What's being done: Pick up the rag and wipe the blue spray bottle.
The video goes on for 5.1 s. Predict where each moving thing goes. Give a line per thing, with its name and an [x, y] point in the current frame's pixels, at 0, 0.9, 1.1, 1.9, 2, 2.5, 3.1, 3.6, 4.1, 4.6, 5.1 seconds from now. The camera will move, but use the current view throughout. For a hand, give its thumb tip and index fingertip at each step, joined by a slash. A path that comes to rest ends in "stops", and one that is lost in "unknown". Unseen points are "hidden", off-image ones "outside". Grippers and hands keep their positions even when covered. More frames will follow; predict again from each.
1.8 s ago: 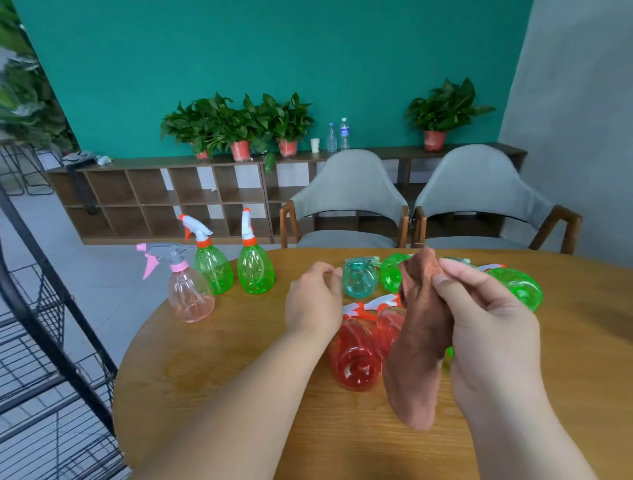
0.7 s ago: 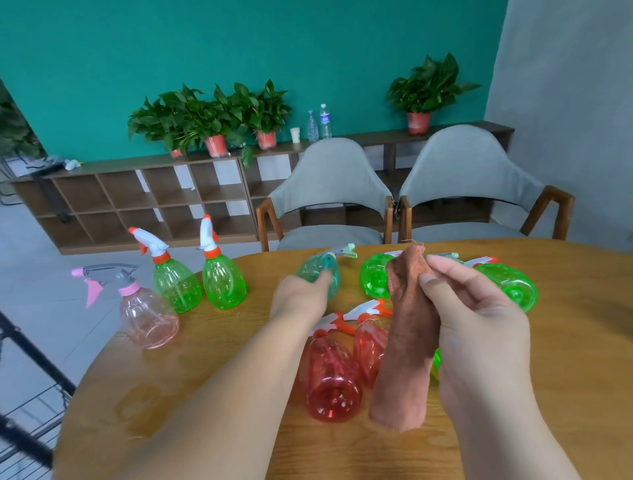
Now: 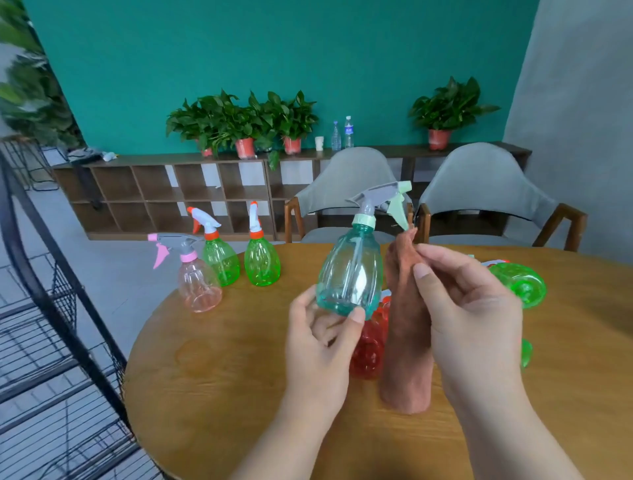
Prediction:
reddish-brown rag: [408, 327] [358, 349] [346, 368] [351, 367] [347, 371] [339, 375] [342, 372] [327, 367] [318, 351] [340, 349] [338, 358]
translucent teal-blue spray bottle: [354, 262] [331, 282] [320, 280] [327, 272] [324, 272] [325, 276] [325, 267] [321, 264] [305, 270] [319, 277] [317, 283]
left hand: [356, 317]/[326, 288] [353, 331]/[314, 287] [341, 324]/[310, 283] [342, 329]/[318, 291] [339, 329]/[316, 292] [336, 333]/[316, 297] [337, 325]/[311, 292] [326, 315]/[313, 293] [314, 304]/[313, 293] [339, 321]/[305, 289] [326, 314]/[304, 288]
right hand: [420, 270]/[423, 251] [363, 287]/[354, 268] [348, 306]/[341, 291] [351, 316]/[335, 299] [345, 321]/[327, 303] [344, 327]/[320, 308] [351, 319]/[325, 295] [333, 336]/[318, 300] [333, 330]/[321, 291] [358, 307]/[342, 271] [359, 311]/[337, 279]

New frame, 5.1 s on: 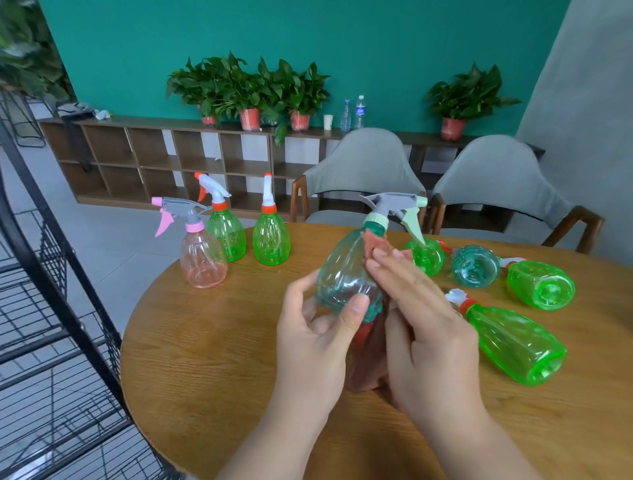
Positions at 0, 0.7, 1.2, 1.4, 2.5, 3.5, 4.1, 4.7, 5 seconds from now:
reddish-brown rag: [372, 351] [397, 337] [386, 343] [376, 353] [399, 373] [381, 351] [374, 361] [373, 373] [346, 260]
translucent teal-blue spray bottle: [352, 265] [372, 270] [367, 274] [356, 277] [365, 277] [358, 270] [360, 260] [360, 255] [362, 245]
left hand: [363, 302]/[333, 271] [374, 320]/[332, 262] [372, 317]/[330, 261] [371, 316]/[332, 263] [374, 331]/[338, 265] [365, 322]/[323, 256] [370, 328]/[336, 262] [366, 324]/[338, 260] [369, 319]/[335, 259]
right hand: [397, 301]/[376, 263] [426, 284]/[409, 246] [414, 285]/[396, 253] [399, 299]/[377, 269] [421, 292]/[391, 282] [408, 293]/[390, 262] [387, 299]/[360, 283] [388, 297]/[361, 278] [377, 315]/[355, 273]

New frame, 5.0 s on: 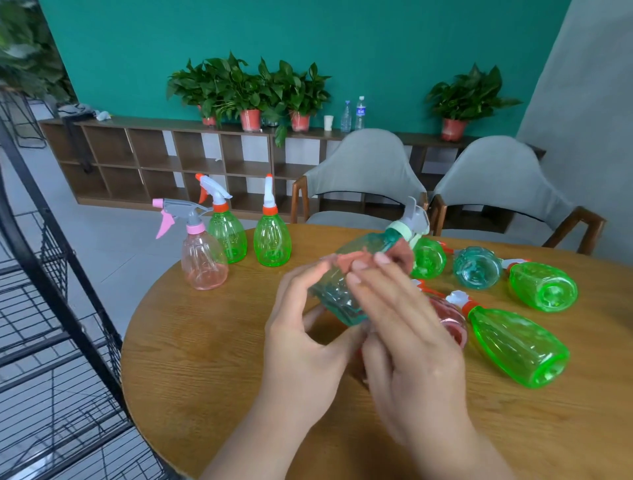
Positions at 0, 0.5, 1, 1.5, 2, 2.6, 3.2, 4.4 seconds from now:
reddish-brown rag: [348, 262] [348, 256] [396, 279] [355, 255] [359, 248] [373, 369] [375, 382] [378, 379]
translucent teal-blue spray bottle: [364, 247] [338, 288] [368, 282] [344, 262] [343, 273] [350, 269] [345, 288] [361, 286]
left hand: [371, 322]/[337, 262] [370, 314]/[336, 261] [384, 330]/[348, 267] [342, 294]/[315, 262] [361, 315]/[333, 266] [366, 315]/[325, 261] [371, 321]/[335, 261] [386, 332]/[321, 254]
right hand: [380, 318]/[357, 276] [348, 321]/[351, 266] [393, 289]/[396, 240] [357, 320]/[360, 267] [376, 297]/[363, 258] [376, 293]/[377, 285] [373, 300]/[366, 278] [408, 288]/[390, 252]

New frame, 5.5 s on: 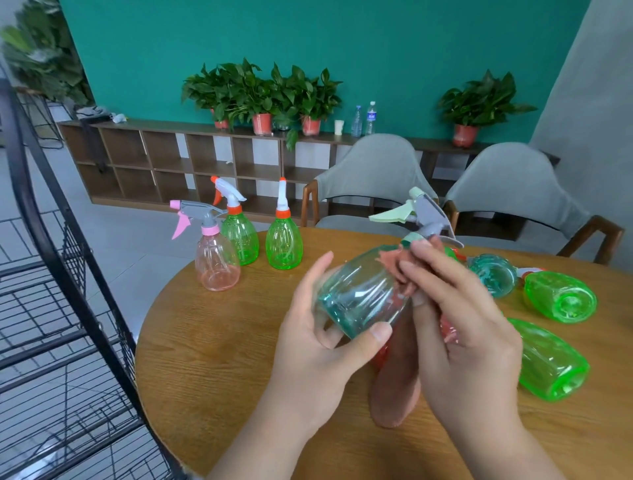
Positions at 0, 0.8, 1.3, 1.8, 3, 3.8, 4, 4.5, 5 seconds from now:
reddish-brown rag: [401, 356] [396, 377] [387, 391] [393, 397] [371, 272] [397, 393] [367, 266] [394, 352] [388, 358]
translucent teal-blue spray bottle: [370, 287] [369, 296] [360, 299] [366, 307] [363, 304] [392, 299] [360, 289] [367, 263] [357, 274]
left hand: [383, 334]/[336, 261] [395, 336]/[346, 262] [390, 333]/[343, 266] [394, 335]/[350, 269] [389, 335]/[326, 256] [409, 340]/[343, 263] [391, 321]/[340, 264] [370, 286]/[351, 271] [341, 277]/[369, 272]
right hand: [420, 295]/[410, 267] [408, 297]/[397, 272] [391, 303]/[379, 271] [389, 301]/[381, 276] [394, 306]/[383, 277] [432, 284]/[418, 252] [396, 311]/[384, 269] [408, 287]/[409, 245] [407, 288]/[402, 257]

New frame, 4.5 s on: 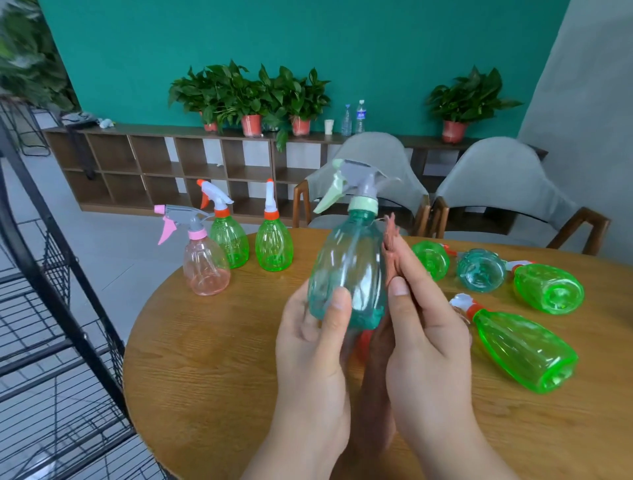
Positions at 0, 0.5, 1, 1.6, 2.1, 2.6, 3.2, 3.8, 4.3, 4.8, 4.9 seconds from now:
reddish-brown rag: [380, 351] [375, 358] [308, 291] [332, 291] [312, 311] [312, 311] [310, 310] [313, 322] [356, 371] [397, 362] [401, 362]
translucent teal-blue spray bottle: [351, 262] [342, 275] [310, 272] [316, 293] [330, 285] [329, 288] [330, 289] [317, 291] [313, 281] [357, 303] [360, 306]
left hand: [354, 286]/[337, 271] [325, 277]/[355, 271] [304, 281]/[354, 285] [293, 280]/[354, 285] [298, 283]/[337, 309] [303, 283]/[340, 312] [304, 287]/[330, 312] [293, 279]/[338, 290] [328, 319]/[328, 323] [380, 350]/[352, 279] [389, 351]/[355, 279]
right hand: [393, 285]/[392, 243] [393, 286]/[386, 255] [332, 327]/[324, 289] [351, 314]/[346, 292] [318, 336]/[310, 320] [325, 333]/[315, 323] [318, 336]/[308, 332] [338, 326]/[327, 319] [352, 310]/[350, 291] [399, 281]/[401, 259] [394, 282]/[399, 264]

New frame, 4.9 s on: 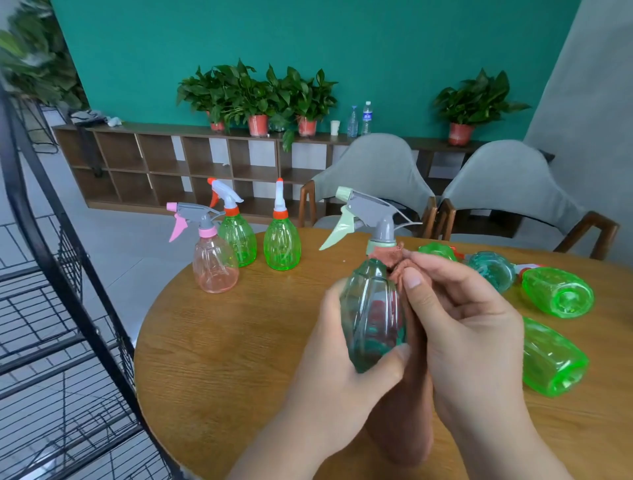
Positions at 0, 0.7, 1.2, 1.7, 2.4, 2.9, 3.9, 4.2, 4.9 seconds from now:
reddish-brown rag: [415, 361] [409, 289] [427, 271] [424, 275] [421, 289] [420, 291] [416, 388] [420, 348] [420, 367]
translucent teal-blue spray bottle: [373, 305] [375, 318] [386, 319] [382, 329] [383, 338] [382, 339] [383, 341] [383, 333] [383, 339]
left hand: [402, 351]/[369, 278] [418, 361]/[369, 288] [430, 378]/[374, 298] [420, 385]/[371, 305] [421, 388]/[373, 306] [416, 389]/[372, 302] [399, 387]/[369, 306] [397, 380]/[360, 295] [409, 392]/[363, 300]
right hand: [409, 282]/[414, 264] [392, 284]/[406, 263] [418, 268]/[430, 252] [417, 268]/[424, 252] [406, 273]/[412, 258] [408, 273]/[414, 257] [415, 264]/[420, 249] [446, 258]/[450, 244] [428, 263]/[438, 240]

